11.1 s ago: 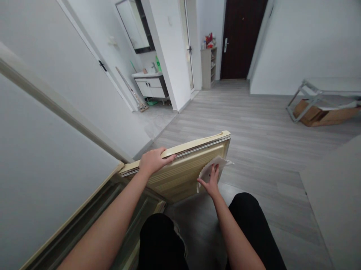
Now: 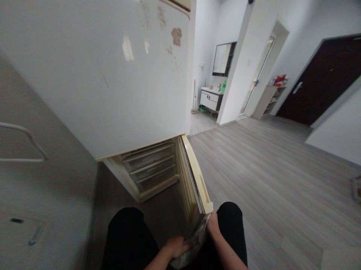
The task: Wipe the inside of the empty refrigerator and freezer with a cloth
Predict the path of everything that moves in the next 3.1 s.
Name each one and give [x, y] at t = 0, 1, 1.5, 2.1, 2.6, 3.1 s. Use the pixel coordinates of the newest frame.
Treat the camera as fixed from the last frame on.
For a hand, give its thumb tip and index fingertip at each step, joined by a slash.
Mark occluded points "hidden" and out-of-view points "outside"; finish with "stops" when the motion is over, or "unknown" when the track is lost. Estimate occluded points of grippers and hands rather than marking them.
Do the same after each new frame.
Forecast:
white cleaning cloth: [195, 241] [184, 222] [178, 210] [206, 216] stops
lower refrigerator door with cream trim: [192, 187] [173, 188] [164, 184] [151, 177] [149, 170] [150, 171]
left hand: [193, 246]/[186, 247] [173, 230]/[169, 219] unknown
right hand: [205, 208]/[201, 207] [183, 219]/[177, 222] [175, 205]/[171, 207] [212, 202]/[207, 204] [206, 198]/[198, 201] [205, 198]/[198, 201]

